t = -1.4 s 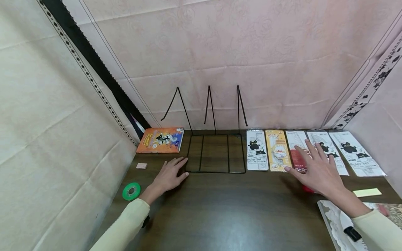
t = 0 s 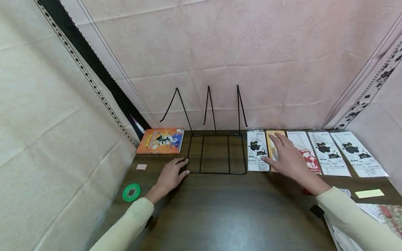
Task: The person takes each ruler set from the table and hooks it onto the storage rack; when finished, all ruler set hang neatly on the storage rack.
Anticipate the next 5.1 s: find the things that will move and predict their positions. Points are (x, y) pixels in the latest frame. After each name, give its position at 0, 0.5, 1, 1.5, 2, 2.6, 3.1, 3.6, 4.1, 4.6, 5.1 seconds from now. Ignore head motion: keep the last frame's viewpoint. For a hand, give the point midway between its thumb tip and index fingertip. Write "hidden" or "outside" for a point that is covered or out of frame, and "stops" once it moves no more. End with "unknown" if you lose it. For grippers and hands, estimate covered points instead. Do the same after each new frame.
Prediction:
white ruler set with black cat print: (258, 151) (258, 151) (258, 151) (257, 151) (257, 151) (257, 149) (260, 152) (255, 152) (236, 148) (214, 146) (199, 144)
right hand: (264, 147) (263, 146) (262, 147) (260, 149) (259, 148) (261, 149) (265, 150) (260, 150) (245, 148) (226, 146) (211, 145)

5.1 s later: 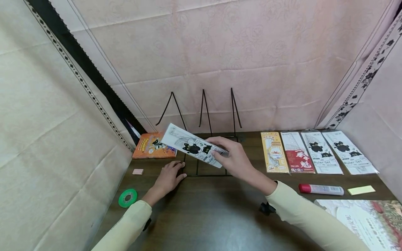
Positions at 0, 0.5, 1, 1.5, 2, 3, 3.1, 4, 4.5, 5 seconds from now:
white ruler set with black cat print: (195, 146) (189, 142) (189, 138) (189, 131) (188, 126) (184, 119) (184, 119) (184, 118) (176, 118) (176, 118)
right hand: (207, 146) (200, 143) (200, 139) (200, 133) (198, 129) (193, 126) (192, 127) (193, 130) (205, 130) (228, 129)

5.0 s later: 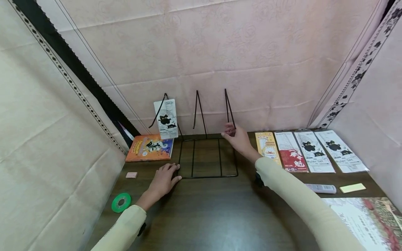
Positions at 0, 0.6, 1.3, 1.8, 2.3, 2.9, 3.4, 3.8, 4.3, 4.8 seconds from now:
yellow cartoon ruler set: (268, 151) (268, 151) (268, 151) (268, 151) (269, 152) (270, 151) (269, 150) (268, 151) (261, 153) (248, 152)
right hand: (222, 130) (245, 131) (264, 135) (269, 143) (268, 144) (269, 148) (269, 143) (269, 144) (260, 147) (249, 147)

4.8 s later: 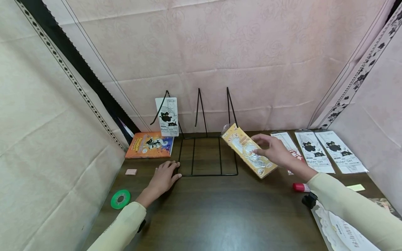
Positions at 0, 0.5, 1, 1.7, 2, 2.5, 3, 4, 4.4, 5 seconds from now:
yellow cartoon ruler set: (249, 151) (237, 152) (227, 152) (224, 145) (224, 142) (221, 134) (217, 127) (212, 120) (210, 118) (202, 120)
right hand: (250, 146) (240, 148) (231, 149) (230, 144) (229, 141) (227, 134) (222, 127) (214, 121) (215, 120) (230, 124)

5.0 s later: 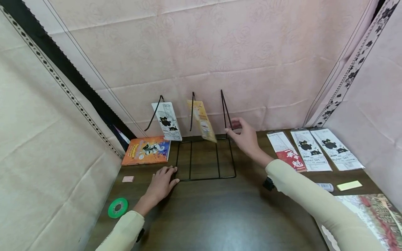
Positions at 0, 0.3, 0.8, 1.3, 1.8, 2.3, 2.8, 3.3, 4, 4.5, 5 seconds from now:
right hand: (226, 125) (240, 123) (260, 120) (276, 124) (282, 134) (285, 143) (284, 145) (283, 146) (284, 144) (284, 147) (281, 147)

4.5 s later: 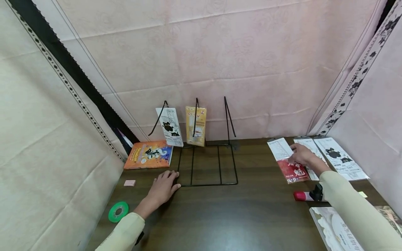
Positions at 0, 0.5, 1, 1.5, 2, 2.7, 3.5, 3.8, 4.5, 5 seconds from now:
red and white ruler set: (288, 160) (285, 161) (281, 158) (270, 152) (264, 149) (260, 151) (255, 145) (253, 142) (249, 133) (245, 129)
right hand: (287, 154) (284, 154) (279, 150) (269, 145) (264, 143) (265, 147) (264, 142) (262, 140) (256, 130) (252, 126)

